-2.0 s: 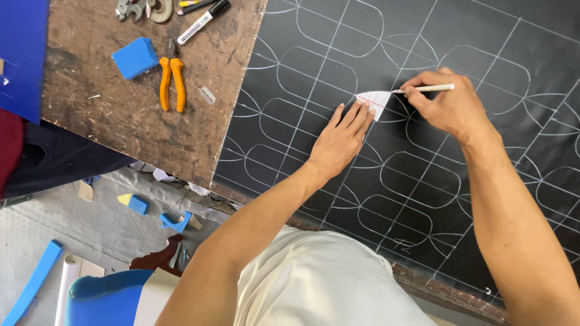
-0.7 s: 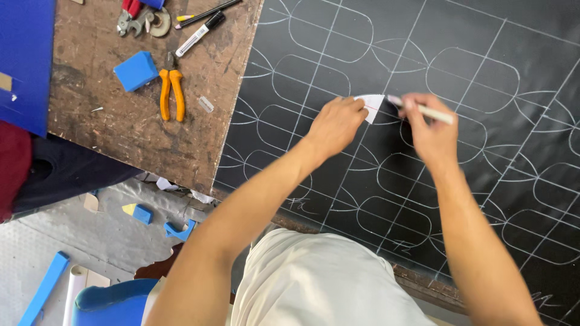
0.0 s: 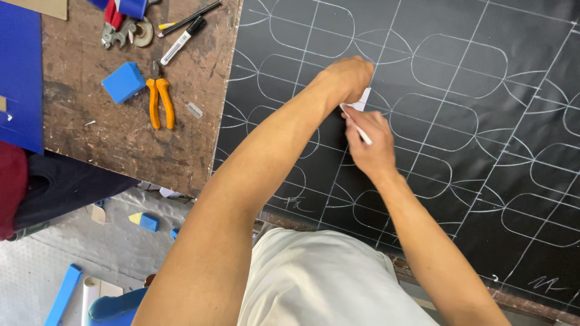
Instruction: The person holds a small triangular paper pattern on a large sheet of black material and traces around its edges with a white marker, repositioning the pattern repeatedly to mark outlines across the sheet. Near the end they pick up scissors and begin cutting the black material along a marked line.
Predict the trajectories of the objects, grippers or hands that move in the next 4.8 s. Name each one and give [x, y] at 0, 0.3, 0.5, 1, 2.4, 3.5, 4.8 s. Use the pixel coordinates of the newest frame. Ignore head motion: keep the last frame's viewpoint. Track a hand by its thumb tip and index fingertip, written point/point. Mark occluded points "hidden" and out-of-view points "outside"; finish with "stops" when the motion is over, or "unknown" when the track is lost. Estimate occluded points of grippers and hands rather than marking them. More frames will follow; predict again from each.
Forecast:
small triangular paper pattern: [361, 100] [361, 98] [363, 95] [362, 103] [341, 135] stops
white marker pen: [357, 127] [354, 124] [359, 120] [389, 127] [386, 149] [369, 137] [379, 132]
left hand: [346, 93]/[356, 87] [348, 90]/[359, 82] [350, 91]/[361, 80] [352, 87]/[362, 82] [336, 173]/[342, 145] stops
right hand: [349, 122]/[344, 108] [344, 118]/[341, 105] [349, 118]/[346, 106] [380, 128]/[371, 117] [379, 150]/[374, 133] [350, 154]/[356, 129] [371, 140]/[364, 123]

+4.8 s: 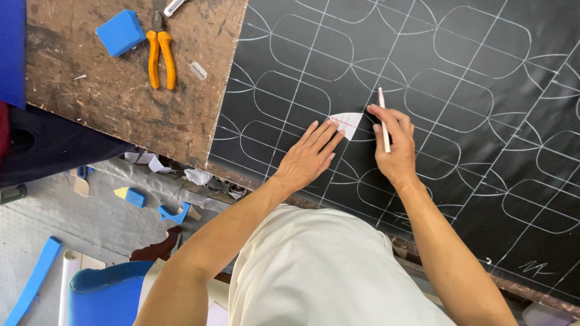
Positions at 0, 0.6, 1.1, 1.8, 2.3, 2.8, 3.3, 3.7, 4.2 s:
white marker pen: [384, 120] [376, 124] [379, 120] [363, 109] [361, 106] [399, 103] [378, 108] [376, 153] [355, 153]
left hand: [334, 156]/[343, 130] [334, 156]/[343, 130] [337, 155]/[343, 129] [342, 156]/[347, 131] [340, 155]/[346, 130] [345, 152]/[350, 126] [340, 147]/[350, 126] [342, 111]/[347, 112] [344, 110]/[352, 110]
right hand: [375, 128]/[370, 109] [369, 132]/[363, 114] [370, 122]/[364, 108] [353, 110]/[347, 111] [352, 108]/[348, 107] [388, 106]/[381, 105] [367, 109]/[361, 103] [365, 151]/[362, 137] [346, 147]/[343, 133]

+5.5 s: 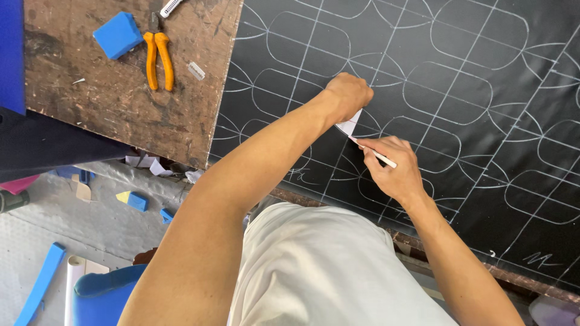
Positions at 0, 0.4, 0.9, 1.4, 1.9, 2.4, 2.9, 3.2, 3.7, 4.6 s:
small triangular paper pattern: [349, 123] [352, 117] [351, 115] [328, 139] [332, 131] stops
white marker pen: [373, 152] [349, 144] [393, 163] [383, 161] [359, 149] [359, 146] [357, 149] [358, 149] [360, 150] [363, 143]
left hand: [343, 105]/[350, 107] [341, 108]/[350, 105] [337, 109]/[351, 101] [326, 172]/[332, 149] [329, 167]/[333, 142] [326, 163]/[333, 139] stops
right hand: [365, 152]/[358, 143] [338, 136]/[335, 127] [387, 160]/[384, 146] [368, 164]/[364, 148] [348, 159]/[340, 142] [349, 158]/[340, 140] [347, 161]/[338, 144] [348, 161]/[339, 144] [349, 162]/[340, 145] [352, 156]/[344, 137]

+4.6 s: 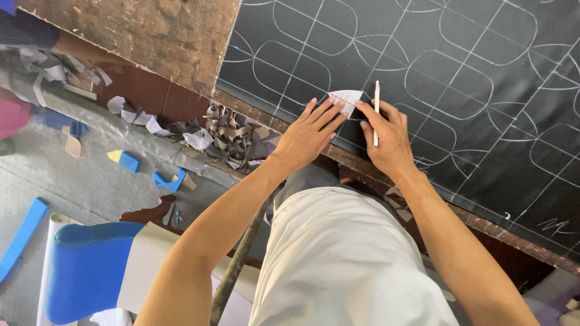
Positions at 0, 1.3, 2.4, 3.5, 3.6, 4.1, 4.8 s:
small triangular paper pattern: [347, 100] [353, 103] [358, 105] [357, 100] [358, 101] [349, 109] [352, 101]
white marker pen: [376, 114] [380, 83] [405, 90] [392, 89] [407, 108] [365, 135] [344, 123]
left hand: [333, 136]/[346, 112] [342, 136]/[353, 115] [340, 142]/[355, 118] [337, 124]/[356, 111] [337, 113]/[349, 110] [344, 95]/[354, 92] [344, 92]/[353, 91]
right hand: [363, 127]/[357, 105] [369, 87]/[359, 85] [395, 94]/[384, 90] [383, 92]/[376, 81] [393, 108]/[385, 97] [359, 136]/[353, 117] [337, 116]/[336, 103]

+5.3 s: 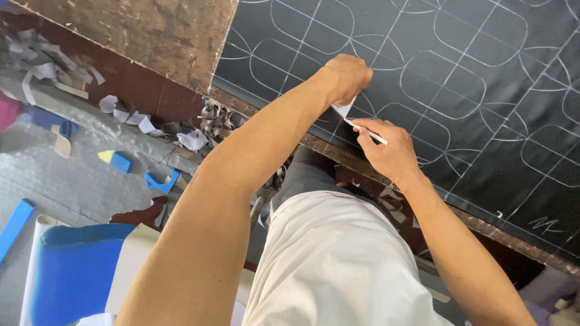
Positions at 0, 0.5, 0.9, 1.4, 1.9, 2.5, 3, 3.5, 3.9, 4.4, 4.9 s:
small triangular paper pattern: [343, 109] [344, 107] [369, 97] [357, 95] [350, 94] [526, 265] outside outside outside stops
white marker pen: [367, 132] [368, 128] [480, 188] [488, 234] [504, 243] outside outside outside outside outside outside
left hand: [339, 93]/[347, 95] [340, 94]/[349, 94] [344, 120]/[357, 95] [345, 127]/[361, 114] [330, 85]/[340, 76] [447, 209]/[453, 208] [494, 230]/[498, 228] [498, 202]/[498, 195] [468, 220]/[470, 210] [414, 222]/[409, 209] [428, 208]/[427, 209]
right hand: [361, 133]/[354, 122] [350, 129]/[343, 116] [396, 177]/[394, 160] [407, 201]/[409, 189] [405, 192]/[409, 182] [455, 230]/[471, 222] [474, 242]/[488, 232] outside outside outside outside

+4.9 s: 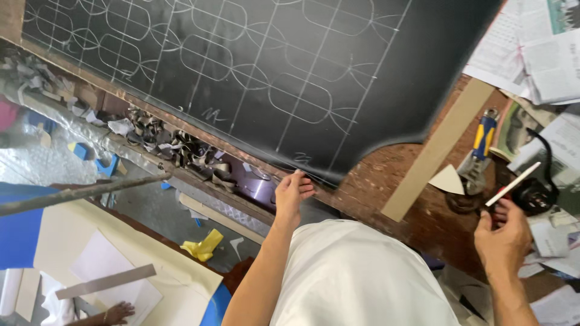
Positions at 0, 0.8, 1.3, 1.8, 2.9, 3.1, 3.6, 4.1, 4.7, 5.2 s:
scissors with red and black handles: [500, 197] [531, 273] [386, 271] [346, 274] [349, 272] [349, 273] [350, 270] [356, 258] [370, 238] [378, 226]
left hand: [298, 174]/[304, 177] [341, 207]/[344, 215] [335, 209]/[332, 208] [338, 225]/[339, 221] [339, 234]/[352, 231] [338, 235]/[351, 232] [337, 235]/[351, 233] [335, 236]/[350, 232] stops
right hand: [485, 215]/[499, 208] outside/[553, 302] [380, 319]/[380, 300] [322, 304]/[329, 291] [318, 292]/[330, 286] [319, 292]/[330, 287] [320, 284]/[333, 281] [324, 273]/[338, 271] [331, 259]/[344, 257] [340, 248]/[351, 244]

